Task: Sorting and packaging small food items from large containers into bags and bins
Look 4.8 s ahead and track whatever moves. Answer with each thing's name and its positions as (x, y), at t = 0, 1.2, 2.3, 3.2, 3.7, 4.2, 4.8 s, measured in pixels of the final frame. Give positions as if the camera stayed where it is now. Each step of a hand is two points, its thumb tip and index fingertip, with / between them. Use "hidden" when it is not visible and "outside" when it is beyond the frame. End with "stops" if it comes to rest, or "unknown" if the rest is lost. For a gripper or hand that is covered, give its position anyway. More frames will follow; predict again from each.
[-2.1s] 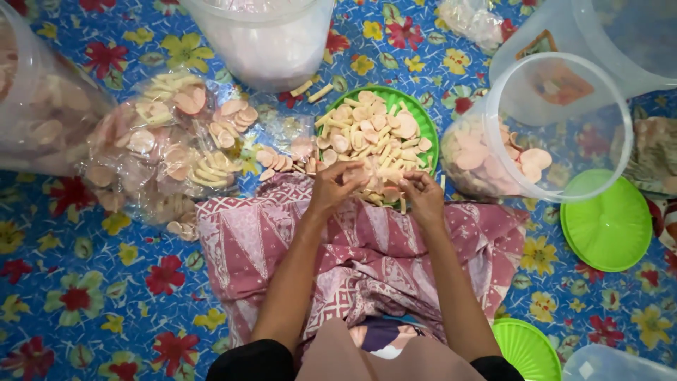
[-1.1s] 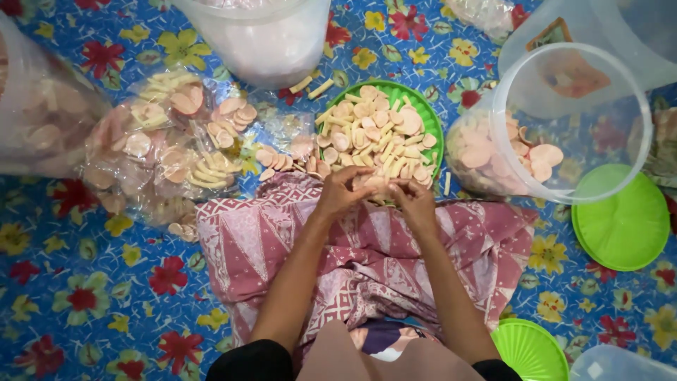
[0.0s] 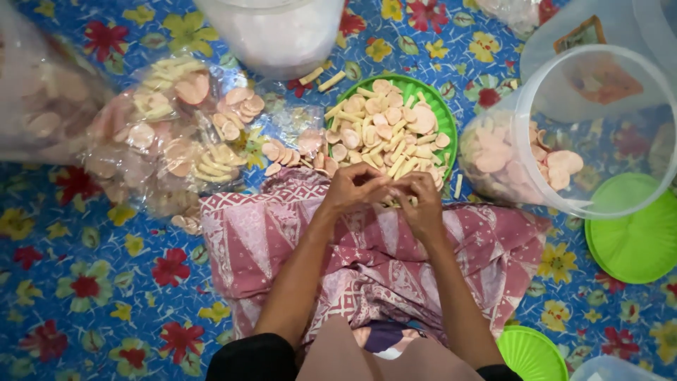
small clear bag of pink crackers: (389, 194) (139, 95) (118, 109) stops
small clear plastic bag: hidden hidden hidden (362, 184) (358, 196) (400, 201) (377, 178)
bunch of empty clear plastic bags: (293, 121) (293, 121) (293, 121) (357, 172) (354, 180) (305, 119) (296, 115)
left hand: (386, 180)/(385, 175) (158, 132)/(155, 134) (283, 123)/(277, 112) (350, 183)/(351, 155) (344, 186)/(348, 177) (328, 153)/(319, 149) (366, 167)/(362, 161)
right hand: (391, 191)/(392, 183) (411, 214)/(411, 208) (406, 212)/(407, 206) (364, 188)/(371, 161) (373, 193)/(373, 192) (417, 180)/(418, 176) (386, 191)/(393, 174)

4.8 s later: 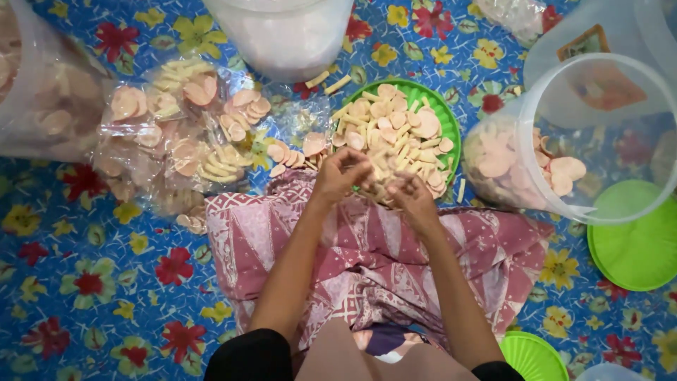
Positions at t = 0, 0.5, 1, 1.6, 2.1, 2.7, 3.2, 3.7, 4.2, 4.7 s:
small clear plastic bag: (381, 178) (386, 180) (391, 191) (396, 204) (398, 203) (389, 198) (390, 185) (390, 172) stops
stack of round pink crackers: hidden hidden hidden hidden hidden hidden (426, 120) (428, 120) (425, 128) (423, 158)
left hand: (370, 167)/(367, 161) (370, 164)/(367, 158) (391, 186)/(388, 177) (393, 195)/(390, 194) (397, 206)/(394, 202) (390, 200)/(379, 200) (383, 180)/(382, 163) (387, 173)/(385, 155) (388, 168)/(385, 151) (381, 171)/(379, 153)
right hand: (390, 191)/(397, 175) (405, 181)/(402, 177) (388, 188)/(391, 186) (392, 202)/(394, 199) (392, 206)/(395, 202) (397, 198)/(390, 199) (402, 192)/(404, 182) (429, 144)/(433, 132) (428, 133)/(434, 126) (431, 168)/(439, 163)

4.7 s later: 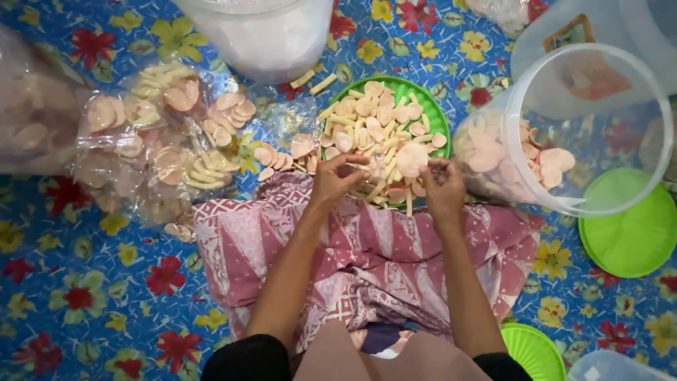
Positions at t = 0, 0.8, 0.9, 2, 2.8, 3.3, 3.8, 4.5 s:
small clear plastic bag: (376, 173) (360, 172) (362, 173) (383, 185) (377, 198) (384, 195) (285, 143) (294, 140)
stack of round pink crackers: (413, 159) hidden hidden (383, 185) (373, 199) (375, 198) (279, 149) (287, 141)
left hand: (370, 174)/(367, 156) (356, 173)/(348, 156) (358, 175)/(351, 158) (377, 190)/(378, 174) (380, 196)/(381, 176) (381, 199)/(384, 174) (283, 142)/(269, 131) (290, 132)/(278, 123)
right hand: (421, 168)/(429, 162) (399, 200)/(401, 187) (396, 202)/(397, 189) (389, 184)/(395, 176) (385, 195)/(388, 185) (395, 193)/(398, 188) (341, 184)/(338, 177) (349, 178)/(352, 174)

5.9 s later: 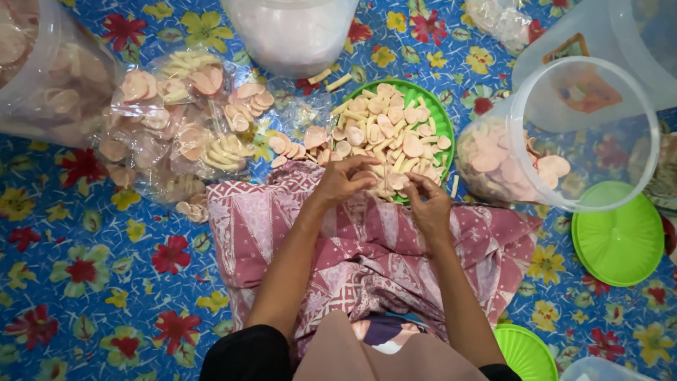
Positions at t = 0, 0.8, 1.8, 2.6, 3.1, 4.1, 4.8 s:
small clear plastic bag: (387, 180) (383, 181) (383, 194) (387, 209) (247, 108) (163, 103) (163, 103)
bunch of empty clear plastic bags: (304, 111) (304, 111) (304, 111) (304, 111) (304, 111) (306, 108) (321, 126)
stack of round pink crackers: (368, 178) (367, 182) (375, 205) (383, 219) (252, 105) (162, 111) (162, 111)
round pink cracker pieces: (398, 181) (390, 180) (388, 189) (389, 207) (242, 104) (162, 93) (162, 93)
left hand: (376, 181)/(379, 158) (383, 183)/(386, 165) (391, 178)/(393, 172) (390, 198)/(388, 193) (229, 122)/(226, 128) (331, 122)/(325, 115) (323, 108)/(326, 103)
right hand: (405, 183)/(406, 173) (399, 179)/(397, 169) (397, 194)/(400, 186) (400, 202)/(409, 190) (398, 212)/(400, 202) (397, 209)/(397, 201) (404, 205)/(403, 197)

